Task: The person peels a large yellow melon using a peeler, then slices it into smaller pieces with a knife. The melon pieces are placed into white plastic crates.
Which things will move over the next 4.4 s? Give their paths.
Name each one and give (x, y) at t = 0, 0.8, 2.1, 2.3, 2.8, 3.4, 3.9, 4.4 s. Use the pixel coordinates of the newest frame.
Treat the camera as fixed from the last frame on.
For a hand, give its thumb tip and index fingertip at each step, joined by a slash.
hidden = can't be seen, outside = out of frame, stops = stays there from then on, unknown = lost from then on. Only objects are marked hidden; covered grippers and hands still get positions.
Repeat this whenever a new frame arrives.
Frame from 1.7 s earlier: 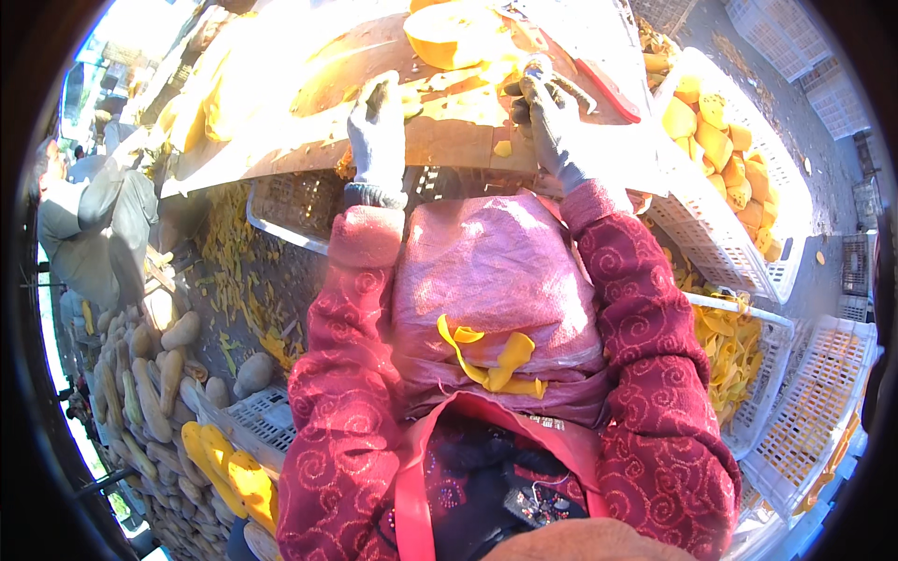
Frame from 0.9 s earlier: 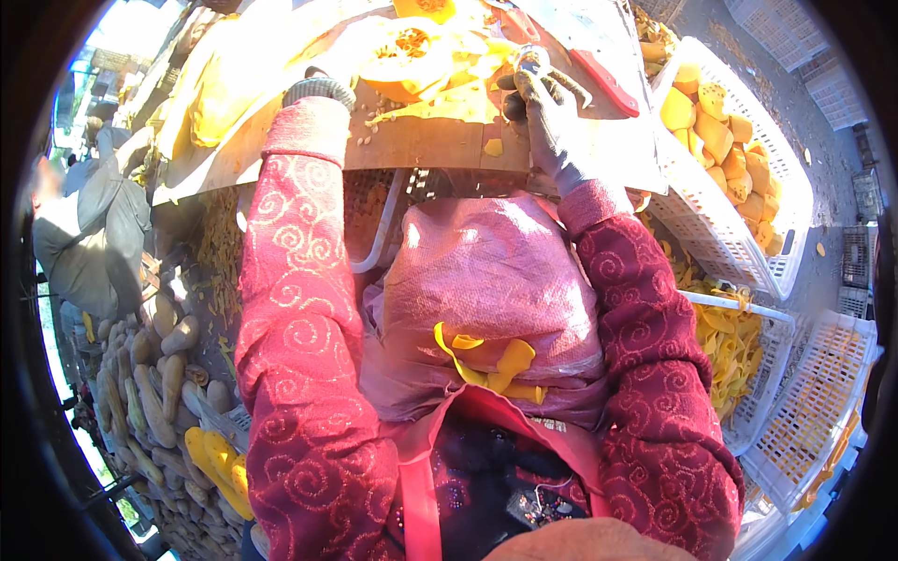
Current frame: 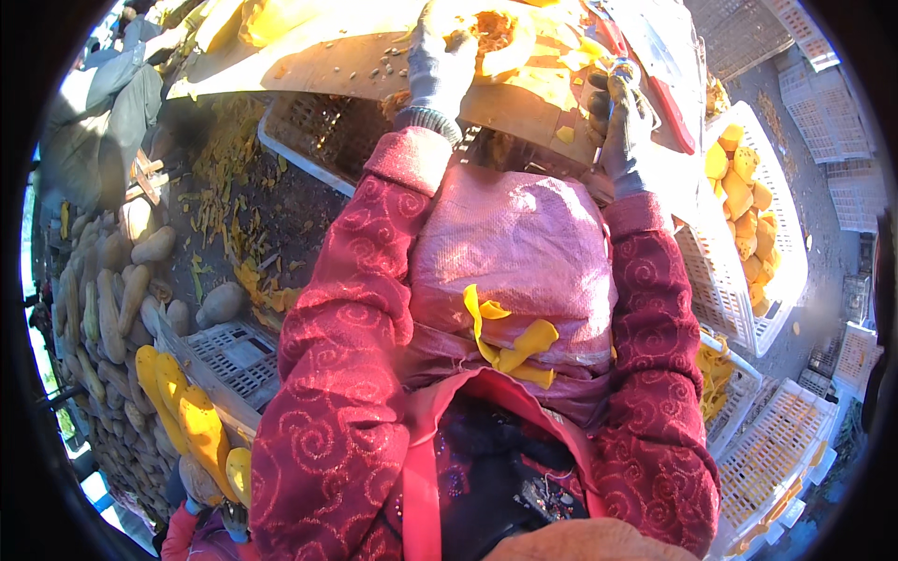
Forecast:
peeled yellow melon piece with seed cavity: (491, 39) (491, 39) (473, 33) (465, 28) (469, 34) (472, 32) (481, 26) (487, 27)
red-handled cleaver: (657, 87) (657, 87) (681, 70) (685, 72) (566, 51) (524, 42) (528, 49) (512, 31)
metal spoon: (623, 73) (595, 110) (597, 117) stops
left hand: (468, 35)/(435, 6) (477, 39)/(446, 7) (452, 34)/(422, 11) (444, 29)/(417, 13) (455, 30)/(414, 13) (459, 29)/(437, 20) (482, 31)/(457, 11) (483, 26)/(449, 15)
right hand: (617, 83)/(598, 88) (602, 127)/(616, 118) (682, 90)/(687, 101) (704, 86)/(693, 104) (590, 115)/(590, 131) (548, 111)/(553, 124) (534, 123)/(550, 127) (510, 77)/(527, 94)

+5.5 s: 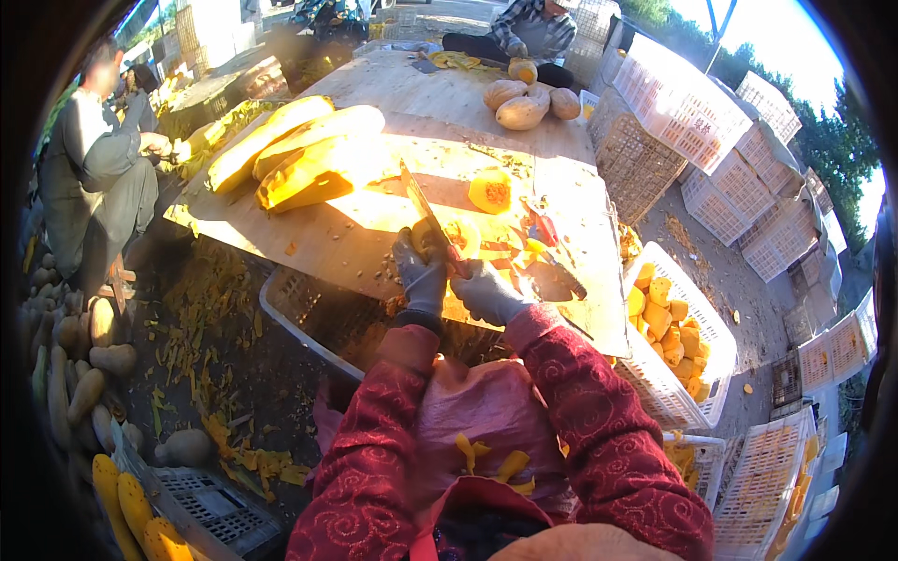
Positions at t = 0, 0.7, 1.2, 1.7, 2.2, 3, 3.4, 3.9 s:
peeled yellow melon piece with seed cavity: (443, 236) (443, 238) (430, 240) (416, 249) (396, 250) (399, 240) (399, 249) (403, 252)
red-handled cleaver: (427, 215) (451, 221) (470, 225) (465, 244) (465, 243) (567, 236) (590, 241) (579, 256)
left hand: (431, 244)/(406, 229) (417, 246)/(395, 229) (412, 239)/(392, 224) (397, 241)/(388, 233) (372, 246)/(377, 237) (379, 243)/(373, 233) (375, 247)/(377, 241) (379, 246)/(385, 252)
right hand: (452, 281)/(455, 286) (450, 294)/(448, 294) (466, 276)/(464, 285) (485, 271)/(471, 276) (490, 270)/(471, 276) (572, 256)/(574, 258) (595, 266)/(602, 265) (603, 269)/(607, 266)

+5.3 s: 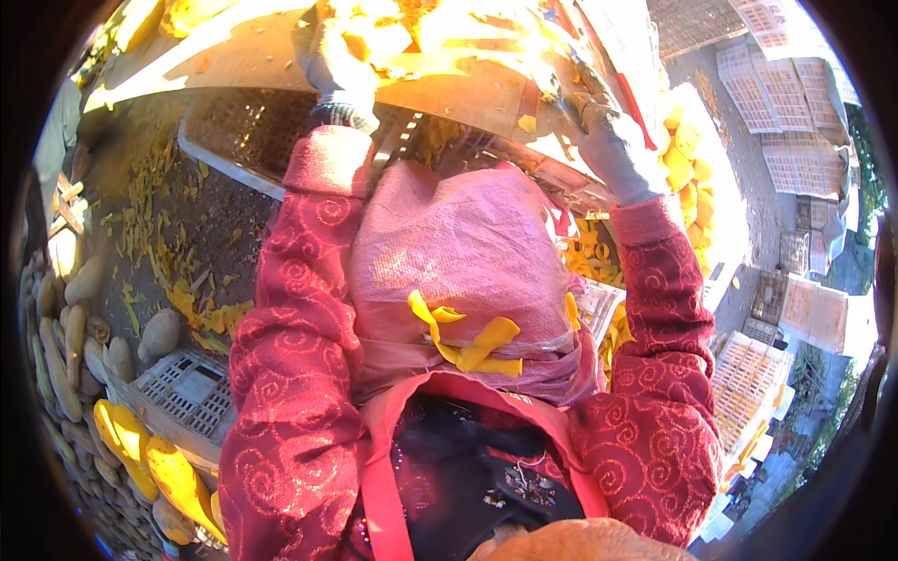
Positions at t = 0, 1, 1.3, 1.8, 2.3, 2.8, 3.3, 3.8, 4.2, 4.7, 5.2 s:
peeled yellow melon piece with seed cavity: (368, 34) (361, 26) (364, 24) (372, 19) (419, 34) (419, 13) hidden hidden hidden (378, 31) (380, 20)
cut half of yellow melon piece: (429, 17) (429, 17) (453, 7) outside outside hidden hidden hidden hidden hidden hidden
metal spoon: (557, 93) (447, 65) (482, 31) outside (481, 33) (493, 25) (493, 28) hidden hidden hidden (494, 22)
left hand: (337, 20)/(335, 19) (324, 23)/(312, 19) (325, 23)/(311, 21) (351, 18)/(335, 6) (402, 22)/outside (416, 18)/outside outside outside (325, 2)/(331, 8) (374, 77)/(361, 23) (367, 5)/(379, 2)
right hand: (560, 120)/(574, 111) (455, 87)/(453, 81) (471, 41)/(470, 49) outside (484, 42)/(469, 65) (500, 38)/(481, 55) (499, 38)/(479, 55) (505, 38)/(486, 54) (509, 36)/(483, 48) (505, 41)/(485, 52) (506, 36)/(478, 47)

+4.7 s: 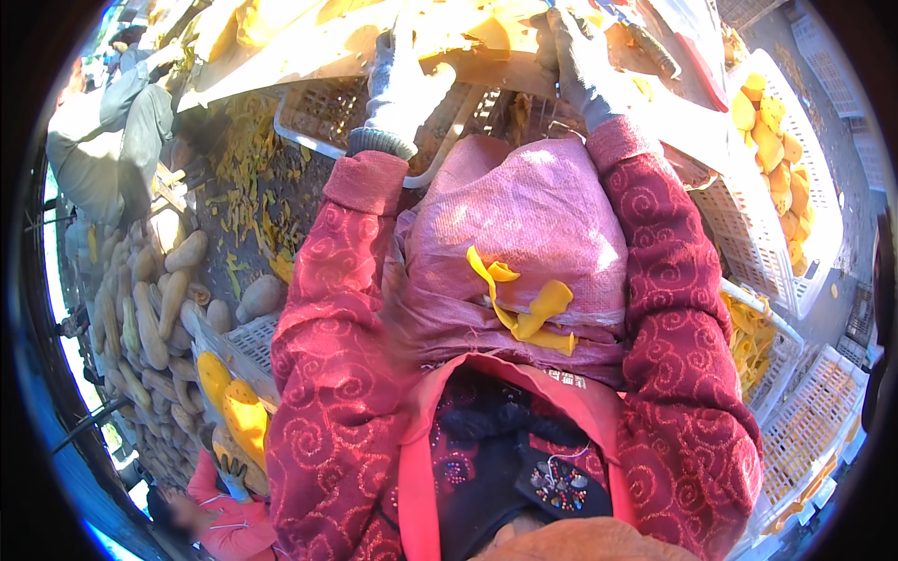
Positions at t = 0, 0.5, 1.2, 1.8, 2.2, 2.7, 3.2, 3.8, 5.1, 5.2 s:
peeled yellow melon piece with seed cavity: (432, 20) (437, 10) (475, 17) (467, 2) outside (481, 0) (458, 3) (480, 0) outside (460, 0)
metal spoon: hidden outside (493, 15) (493, 10) (491, 11) (492, 15) (493, 19) hidden (489, 17) (484, 13)
left hand: (440, 60)/(414, 15) outside (469, 10)/outside (473, 13)/outside (478, 12)/outside (481, 7)/outside outside outside outside outside
right hand: (553, 13)/(538, 26) (554, 8)/(533, 22) (499, 22)/(504, 49) (501, 17)/(496, 38) (498, 17)/(502, 43) (502, 23)/(502, 44) (491, 27)/(507, 51) (504, 16)/(505, 40) (492, 23)/(503, 50) (489, 18)/(501, 45)

